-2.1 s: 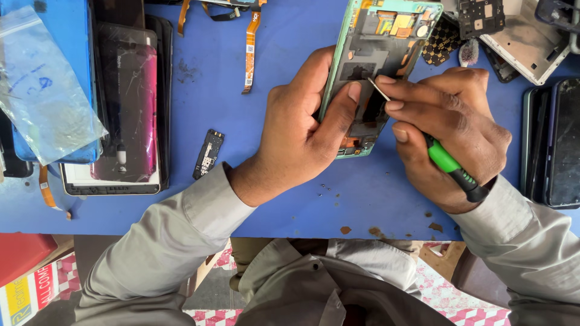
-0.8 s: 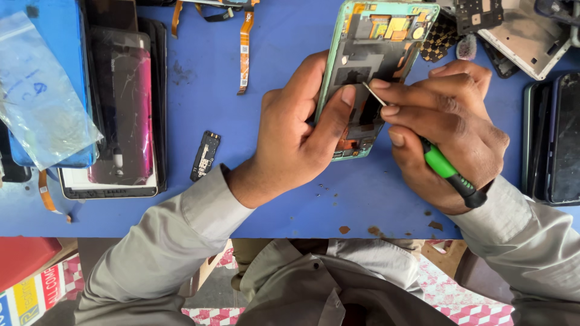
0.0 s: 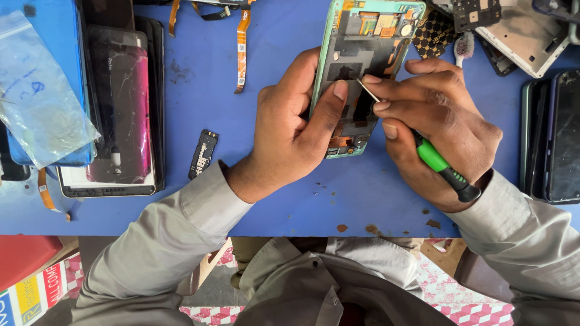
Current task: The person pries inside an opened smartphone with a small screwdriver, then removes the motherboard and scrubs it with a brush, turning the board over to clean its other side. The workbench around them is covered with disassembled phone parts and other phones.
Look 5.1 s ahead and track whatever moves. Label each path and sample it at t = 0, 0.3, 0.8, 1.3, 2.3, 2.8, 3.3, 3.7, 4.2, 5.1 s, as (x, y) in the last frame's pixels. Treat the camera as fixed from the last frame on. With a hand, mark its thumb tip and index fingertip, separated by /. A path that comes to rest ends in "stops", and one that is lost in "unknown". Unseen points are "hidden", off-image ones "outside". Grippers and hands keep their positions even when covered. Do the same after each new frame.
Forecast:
mint green opened smartphone: (361, 75) (370, 72) (345, 61) (356, 74) (346, 87) (360, 95) (374, 98) (400, 54) (415, 41) (392, 55)
green and black screwdriver: (428, 152) (438, 146) (408, 127) (417, 143) (467, 139) (459, 121) (458, 113) (494, 77) (504, 68) (477, 73)
left hand: (343, 81)/(343, 63) (349, 82)/(351, 63) (332, 64)/(335, 41) (343, 78)/(345, 61) (325, 87)/(331, 75) (339, 100)/(341, 87) (354, 100)/(359, 85) (300, 50)/(350, 50) (297, 49)/outside (241, 52)/(354, 35)
right hand: (384, 115)/(390, 107) (386, 113)/(395, 100) (364, 92)/(371, 82) (369, 113)/(378, 101) (494, 179)/(460, 76) (437, 105)/(446, 64) (413, 87)/(444, 56) (445, 58)/(496, 13) (446, 56)/(494, 21) (435, 64)/(457, 41)

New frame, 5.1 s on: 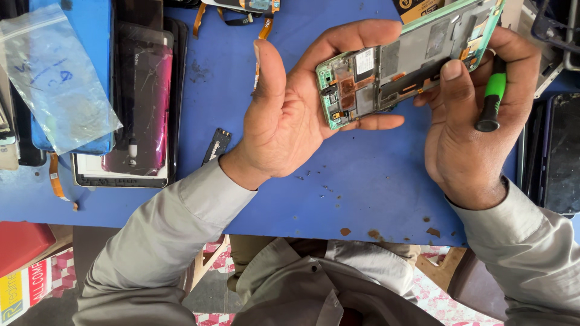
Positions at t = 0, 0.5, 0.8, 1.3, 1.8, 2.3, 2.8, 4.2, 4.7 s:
mint green opened smartphone: (410, 60) (403, 53) (378, 51) (286, 84) (308, 99) (328, 87) (325, 73) (308, 71) (308, 71)
green and black screwdriver: (496, 83) (494, 99) (480, 102) (452, 129) (465, 125) (460, 119) (426, 127) (369, 90) (317, 71)
left hand: (254, 46)/(371, 37) (272, 44)/(340, 8) (306, 27)/(317, 18) outside/(244, 30) (331, 60)/(309, 21) (345, 114)/(342, 22) (312, 104)/(321, 30) (346, 109)/(352, 73) (292, 61)/(283, 42)
right hand: (452, 72)/(475, 50) (470, 76)/(464, 73) (459, 83)/(451, 74) (419, 102)/(436, 90) (431, 95)/(442, 91) (429, 94)/(441, 85) (393, 103)/(400, 91) (390, 101)/(400, 91) (412, 94)/(435, 80)

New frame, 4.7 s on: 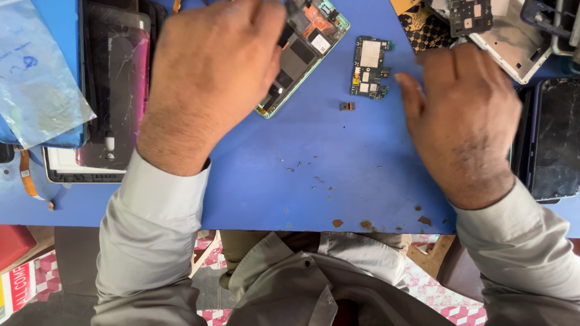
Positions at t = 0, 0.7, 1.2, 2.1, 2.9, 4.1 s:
green and black screwdriver: (299, 55) (224, 26) (207, 58) stops
phone motherboard: (371, 68) (371, 68) (371, 68) (371, 68) (371, 53) (385, 58)
blue, white and red toothbrush: (454, 78) (449, 81) (461, 50) (389, 50) (445, 46) (417, 35)
left hand: (272, 43)/(261, 20) (198, 39)/(193, 22) (206, 29)/outside (314, 43)/(294, 39) (355, 86)/(369, 50) (373, 97)/(367, 43)
right hand: (401, 81)/(425, 66) (441, 88)/(465, 60) (458, 70)/(471, 33) (361, 106)/(384, 66) (369, 96)/(409, 49) (372, 87)/(399, 47)

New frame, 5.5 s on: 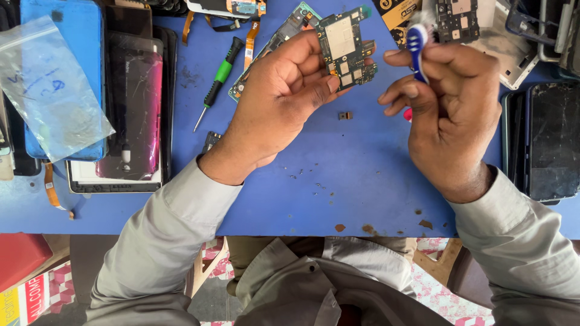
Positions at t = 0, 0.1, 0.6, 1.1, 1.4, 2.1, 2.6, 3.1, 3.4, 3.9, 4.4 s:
phone motherboard: (346, 50) (342, 48) (326, 52) (335, 56) (337, 56) (330, 53) (341, 55) (339, 55) (343, 54) (343, 50) (331, 34)
blue, white and red toothbrush: (420, 72) (407, 74) (378, 83) (364, 95) (372, 89) (390, 83) (397, 75) (376, 87) (374, 86) (385, 88) (402, 83)
left hand: (339, 80)/(348, 53) (337, 80)/(345, 50) (313, 57)/(329, 45) (320, 60)/(338, 43) (322, 62)/(339, 37) (315, 57)/(329, 43) (322, 64)/(334, 46) (320, 62)/(334, 43) (323, 67)/(331, 48) (323, 67)/(327, 51) (309, 59)/(321, 31)
right hand: (413, 75)/(435, 57) (401, 77)/(416, 63) (381, 87)/(384, 77) (374, 95)/(369, 85) (380, 91)/(381, 90) (386, 86)/(397, 85) (392, 81)/(402, 73) (378, 90)/(385, 88) (377, 89)/(384, 89) (383, 86)/(393, 84) (393, 83)/(408, 79)

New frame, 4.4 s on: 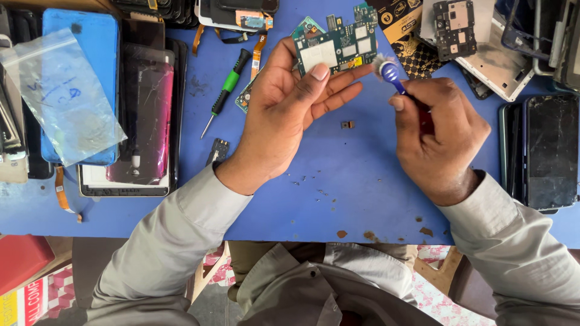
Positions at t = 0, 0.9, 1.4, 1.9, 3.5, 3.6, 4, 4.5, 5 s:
phone motherboard: (337, 45) (358, 68) (365, 71) (371, 76) hidden (340, 51) (358, 48) (355, 53) (355, 52)
blue, white and red toothbrush: (404, 92) (394, 92) (390, 101) (399, 98) hidden hidden (412, 74) (388, 95) (403, 82)
left hand: (317, 69)/(328, 43) (344, 88)/(361, 67) (353, 91)/(365, 63) (360, 98)/(373, 56) (349, 64)/(345, 57) (347, 61)/(347, 23) (336, 65)/(346, 34) (333, 67)/(345, 36) (333, 67)/(349, 41)

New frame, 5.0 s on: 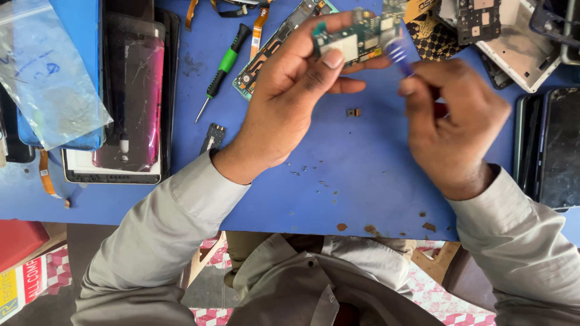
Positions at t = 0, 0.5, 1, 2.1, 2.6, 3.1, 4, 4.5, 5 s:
phone motherboard: (359, 40) (362, 48) (376, 60) (373, 57) (374, 63) (378, 57) (377, 53) (385, 48) (359, 48)
blue, white and red toothbrush: (411, 75) (415, 85) (397, 97) (412, 87) (408, 83) (401, 85) (398, 87) (417, 81) hidden
left hand: (334, 57)/(353, 27) (338, 58)/(355, 29) (353, 76)/(368, 45) (354, 69)/(371, 36) (357, 72)/(370, 39) (362, 76)/(377, 38) (357, 74)/(369, 34) (364, 70)/(381, 44) (377, 67)/(378, 24)
right hand: (399, 81)/(411, 81) (417, 79)/(426, 84) (405, 88)/(418, 90) (415, 81)/(426, 80) (409, 78)/(420, 79) (397, 85)/(409, 85) (397, 88)/(412, 83) (402, 84)/(408, 90) (374, 90)/(381, 96)

